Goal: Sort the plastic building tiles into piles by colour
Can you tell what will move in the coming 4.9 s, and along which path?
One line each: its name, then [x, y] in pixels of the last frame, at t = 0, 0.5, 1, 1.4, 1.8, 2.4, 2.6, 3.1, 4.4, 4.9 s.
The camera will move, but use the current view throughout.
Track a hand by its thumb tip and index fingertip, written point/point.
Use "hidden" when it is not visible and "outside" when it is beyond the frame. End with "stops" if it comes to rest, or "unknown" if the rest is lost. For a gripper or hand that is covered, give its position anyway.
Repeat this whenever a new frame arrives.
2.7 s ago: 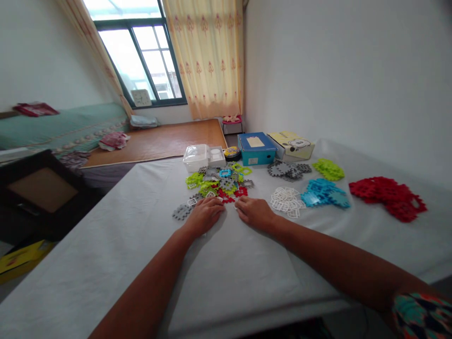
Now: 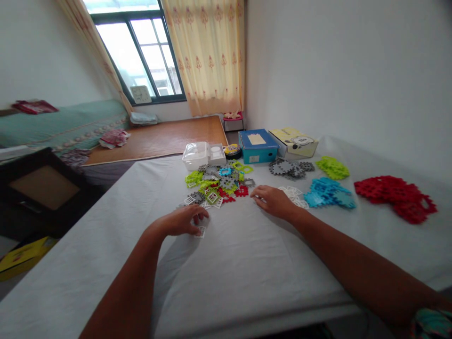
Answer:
white square tile: [200, 231] [209, 224] hidden hidden hidden hidden hidden hidden hidden hidden
lime green square frame tile: [213, 198] [213, 198] [213, 198] [213, 198] [213, 198] [213, 198] [213, 198] [219, 204] stops
left hand: [201, 233]/[208, 220] [204, 231]/[205, 224] [218, 216]/[219, 217] [208, 201]/[211, 197] [203, 204]/[202, 194] [207, 207]/[205, 194] [211, 210]/[208, 196] [207, 205]/[210, 199] [209, 204]/[212, 197] [212, 205]/[217, 197]
right hand: [255, 199]/[251, 199] [250, 206]/[245, 206] [233, 231]/[228, 225] [235, 227]/[233, 223] [258, 198]/[254, 198] [266, 194]/[262, 195] [262, 201]/[258, 201] [258, 203]/[253, 203] [250, 208]/[243, 204] [249, 207]/[243, 205]

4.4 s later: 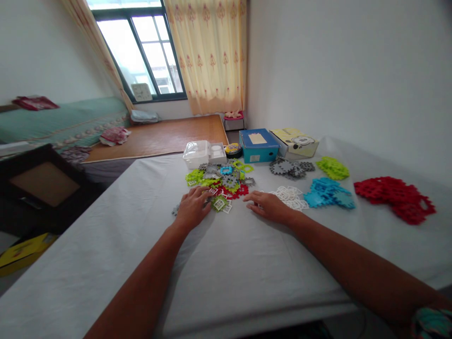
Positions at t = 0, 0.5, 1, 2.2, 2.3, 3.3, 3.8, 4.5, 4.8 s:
lime green square frame tile: [220, 203] [220, 203] [220, 203] [220, 203] [220, 203] [277, 173] [333, 166] hidden hidden
grey plastic tile: hidden hidden [236, 201] [292, 163] hidden hidden hidden hidden hidden
left hand: [209, 202]/[213, 196] [213, 203]/[218, 195] [226, 208]/[231, 207] [222, 208]/[225, 198] [223, 211]/[226, 199] [228, 213]/[235, 206] [227, 213]/[234, 210] [221, 210]/[229, 206] [221, 211]/[229, 207]
right hand: [250, 207]/[243, 203] [250, 206]/[243, 203] [241, 208]/[236, 197] [286, 168]/[285, 160] [283, 170]/[281, 162] [283, 168]/[282, 168] [342, 159]/[338, 160] [293, 170]/[287, 165] [324, 164]/[325, 158]

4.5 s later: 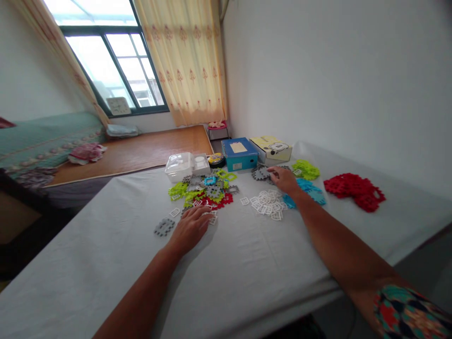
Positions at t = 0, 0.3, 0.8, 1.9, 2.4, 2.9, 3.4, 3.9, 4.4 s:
solid lime green square tile: hidden hidden hidden hidden hidden hidden [215, 204] [225, 206] [225, 206]
left hand: [206, 223]/[214, 218] [206, 223]/[215, 218] [208, 224]/[216, 220] [211, 236]/[217, 232] [194, 255]/[200, 245] [210, 219]/[215, 209] [211, 215]/[217, 204] [214, 213]/[217, 207] [213, 210]/[216, 204]
right hand: [272, 175]/[267, 171] [298, 167]/[298, 161] [297, 172]/[297, 160] [306, 171]/[303, 161] unknown

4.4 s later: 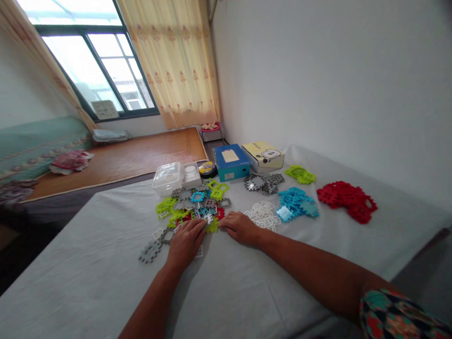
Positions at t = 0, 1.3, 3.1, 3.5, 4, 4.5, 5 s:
grey perforated tile: [210, 218] [273, 176] hidden hidden hidden hidden hidden
left hand: [204, 230]/[207, 222] [206, 233]/[213, 228] [205, 234]/[213, 231] [205, 234]/[212, 230] [205, 233]/[213, 230] [205, 233]/[212, 229] [181, 224]/[185, 213]
right hand: [225, 229]/[218, 228] [278, 179]/[275, 176] [262, 174]/[265, 174] [275, 195]/[268, 180] [279, 193]/[277, 191] [295, 214]/[284, 197] [241, 221]/[235, 215]

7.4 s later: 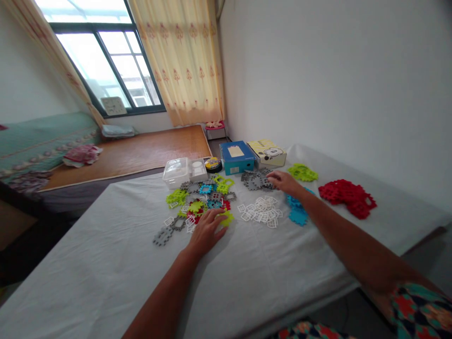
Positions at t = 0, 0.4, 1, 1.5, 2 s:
solid lime green square tile: [227, 218] [235, 214] [294, 173] [290, 179] hidden
left hand: [225, 227]/[227, 219] [230, 230]/[233, 217] [220, 226]/[227, 222] [220, 227]/[227, 224] [209, 217]/[215, 212]
right hand: [269, 180]/[267, 179] [239, 209]/[233, 205] [297, 172]/[299, 168] [293, 173]/[293, 171] [282, 178]/[282, 174]

